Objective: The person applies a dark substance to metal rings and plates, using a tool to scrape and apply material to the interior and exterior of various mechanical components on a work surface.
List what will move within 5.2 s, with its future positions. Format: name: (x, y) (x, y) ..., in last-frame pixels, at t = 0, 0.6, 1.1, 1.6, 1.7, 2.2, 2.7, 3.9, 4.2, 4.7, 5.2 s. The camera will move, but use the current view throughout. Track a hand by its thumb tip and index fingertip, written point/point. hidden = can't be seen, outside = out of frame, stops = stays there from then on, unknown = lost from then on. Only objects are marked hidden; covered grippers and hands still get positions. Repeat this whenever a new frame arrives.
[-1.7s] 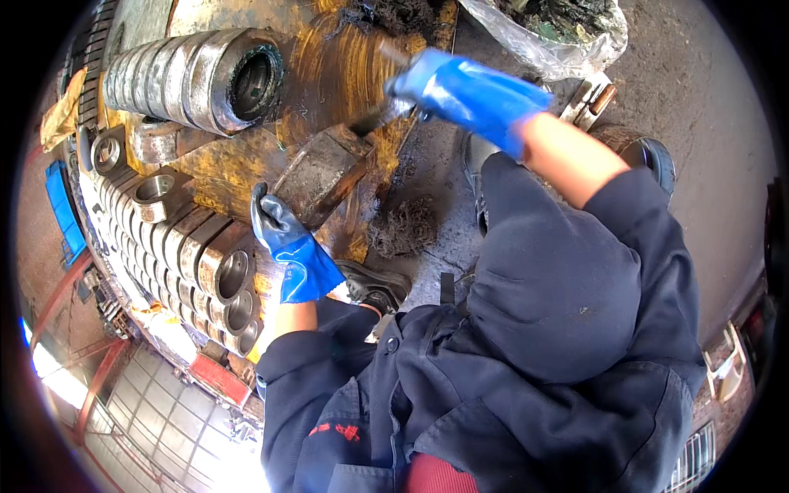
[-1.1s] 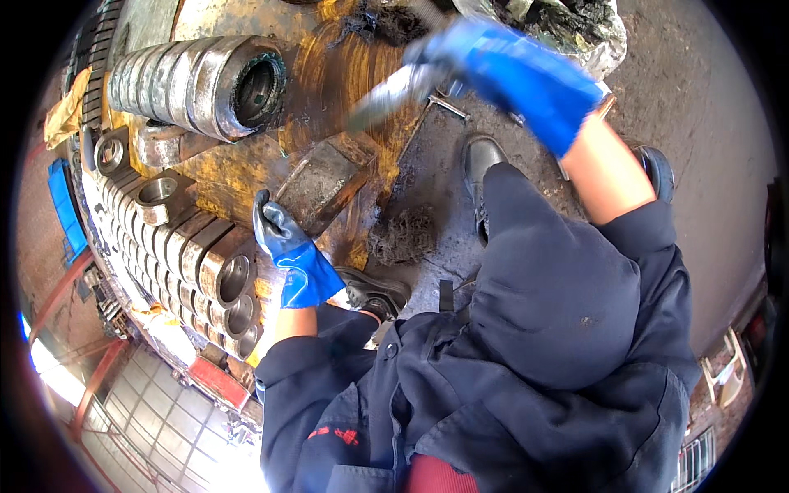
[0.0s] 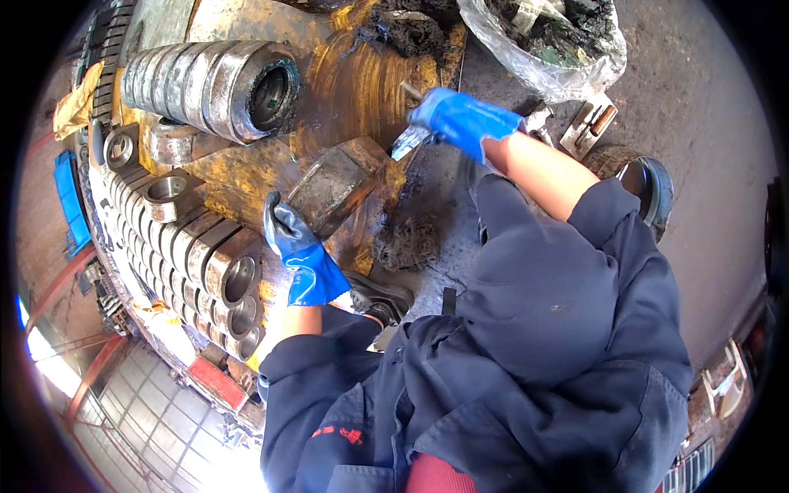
greasy steel bearing housing: (335, 185) (330, 191) (334, 189) (309, 246) (309, 246) (313, 217) (309, 222) (313, 211) stops
flat scraper with T-handle: (411, 138) (392, 110) (356, 170) (377, 158) (378, 178) (374, 158) (352, 200) (328, 207) (325, 208) (326, 226) (335, 239)
left hand: (280, 206)/(277, 196) (281, 206)/(278, 197) (281, 193)/(278, 190) (250, 277)/(248, 261) (273, 274)/(272, 264) (317, 245)/(302, 226) (319, 245)/(307, 228) (333, 249)/(316, 231) (334, 247)/(318, 231) (327, 247)/(314, 232) (329, 248)/(323, 234)
right hand: (419, 108)/(420, 107) (405, 77)/(418, 86) (371, 166)/(381, 138) (413, 171)/(408, 162) (418, 176)/(408, 167) (416, 169)/(391, 157) (399, 196)/(383, 186) (398, 216)/(360, 204) (394, 219)/(354, 209) (382, 231)/(351, 221) (373, 235)/(349, 223)

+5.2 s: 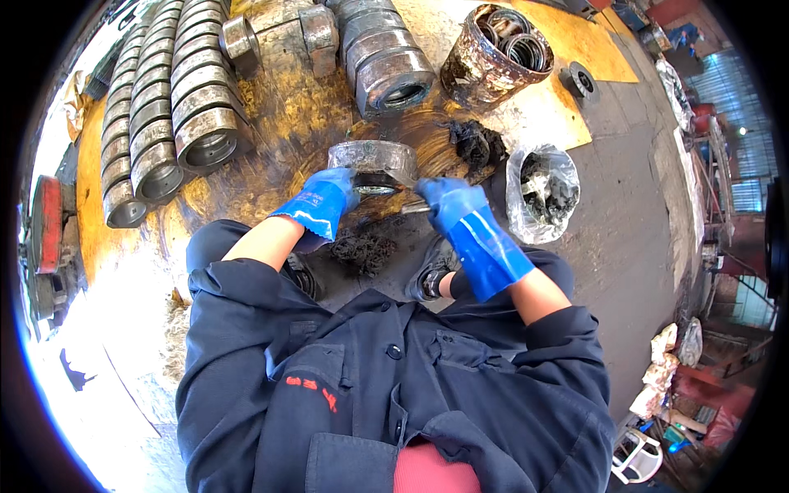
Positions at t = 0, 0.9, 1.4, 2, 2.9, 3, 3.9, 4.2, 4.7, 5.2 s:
flat scraper with T-handle: (407, 181) (404, 180) (399, 186) (386, 181) (368, 179) (378, 174) (395, 176) (380, 176) (355, 183) (363, 146)
left hand: (355, 191)/(353, 182) (292, 69)/(282, 63) (304, 70)/(291, 62) (311, 72)/(296, 65) (308, 78)/(293, 71) (314, 77)/(299, 70) (319, 83)/(302, 71) (305, 80)/(289, 72) (271, 76)/(259, 72) (227, 60)/(225, 68)
right hand: (438, 196)/(425, 182) (423, 196)/(409, 179) (423, 194)/(408, 177) (415, 201)/(399, 178) (386, 196)/(379, 182) (389, 183)/(383, 167) (419, 189)/(407, 169) (398, 183)/(388, 172) (371, 179)/(364, 165) (370, 157)/(371, 143)

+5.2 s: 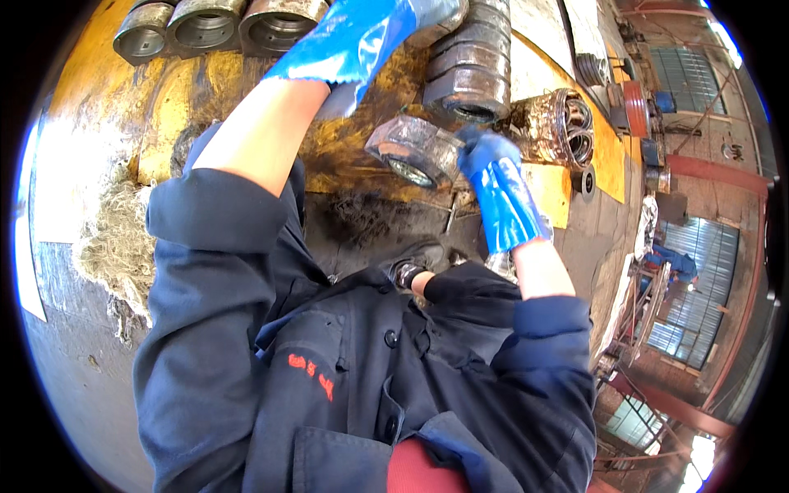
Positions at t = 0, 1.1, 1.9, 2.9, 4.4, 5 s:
flat scraper with T-handle: (454, 141) (410, 155) (400, 122) (401, 127) (473, 119) (498, 272)
left hand: outside outside outside outside (469, 21)/(447, 6) (434, 59)/(425, 50)
right hand: (457, 154)/(459, 142) (443, 153)/(442, 145) (425, 128)/(421, 119) (425, 112)/(423, 112) (497, 140)/(487, 124) (497, 298)/(495, 296)

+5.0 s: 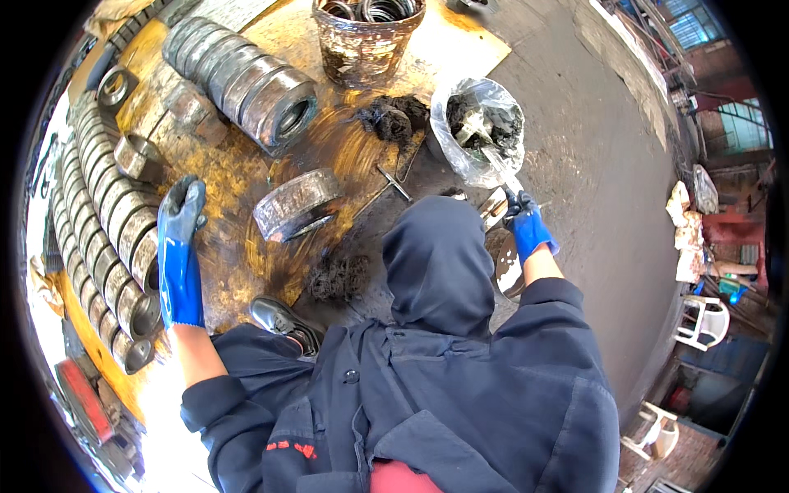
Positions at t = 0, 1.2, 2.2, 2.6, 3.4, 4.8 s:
flat scraper with T-handle: (501, 170) (325, 126) (263, 172) (248, 253) (264, 249) (352, 135)
left hand: (203, 182)/(201, 176) (302, 218)/(317, 222) (327, 195)/(335, 200) (329, 195)/(341, 197) (337, 191)/(352, 192) (320, 191)/(326, 199)
right hand: (524, 192)/(521, 191) (378, 120)/(373, 118) (284, 154)/(271, 157) (231, 208)/(236, 217) (246, 204)/(246, 207) (335, 156)/(346, 160)

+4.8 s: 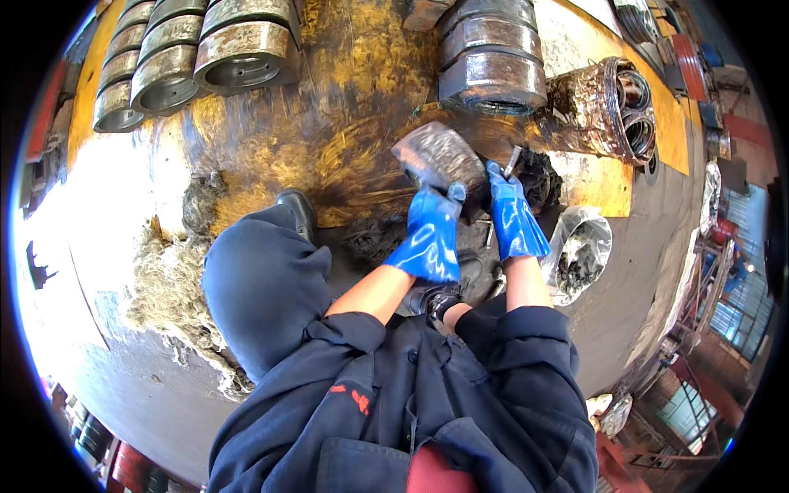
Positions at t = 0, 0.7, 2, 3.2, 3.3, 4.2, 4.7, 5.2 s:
greasy steel bearing housing: (440, 161) (433, 164) (412, 157) stops
flat scraper with T-handle: (510, 163) (481, 169) hidden (348, 40) (358, 39) (336, 35) (352, 63) (353, 67)
thin T-handle metal rod: (482, 221) (482, 221) (482, 221) (482, 221) (479, 221) (484, 210) (460, 200) (462, 197)
left hand: (458, 184)/(446, 188) (418, 149)/(408, 153) (445, 31)/(456, 57) (311, 49)/(321, 65) (320, 49)/(329, 67) (263, 97)/(305, 73) (311, 108)/(317, 88) (318, 89)/(312, 90)
right hand: (484, 162)/(481, 168) (480, 194)/(467, 190) (463, 142)/(457, 129) (478, 231)/(480, 231) (477, 234)/(479, 235) (491, 193)/(484, 188) (467, 193)/(466, 192) (462, 203)/(448, 204)

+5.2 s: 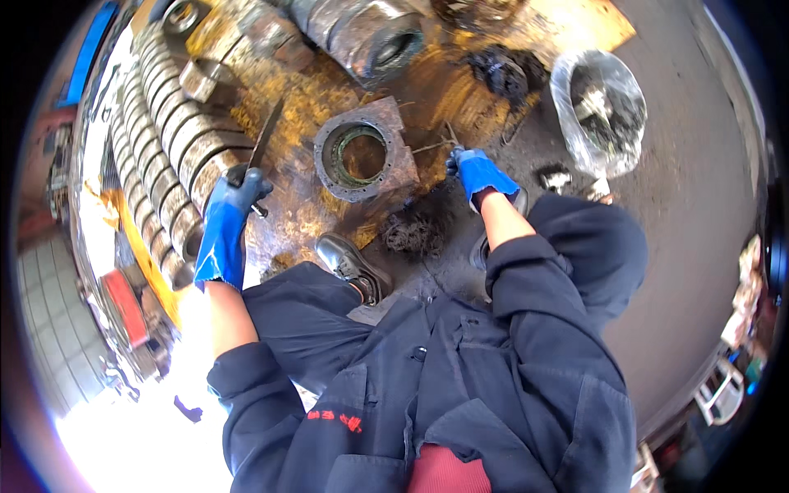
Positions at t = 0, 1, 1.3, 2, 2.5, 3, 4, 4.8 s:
flat scraper with T-handle: (264, 139) (276, 164) (276, 162) (282, 160) (283, 161) (278, 159) (281, 168) (286, 134)
thin T-handle metal rod: (433, 145) (417, 163) (434, 150) (442, 119) (443, 126) (408, 125) (411, 128) (481, 155)
left hand: (254, 171)/(257, 173) (273, 182)/(268, 179) (273, 182)/(268, 180) (266, 189)/(264, 200) (265, 188)/(262, 199) (266, 189)/(261, 192) (274, 187)/(269, 186) (277, 169)/(285, 163)
right hand: (459, 146)/(449, 156) (449, 152)/(443, 158) (461, 153)/(457, 158) (463, 131)/(457, 136) (462, 139)/(454, 141) (432, 129)/(428, 141) (441, 127)/(438, 138) (337, 185)/(340, 134)

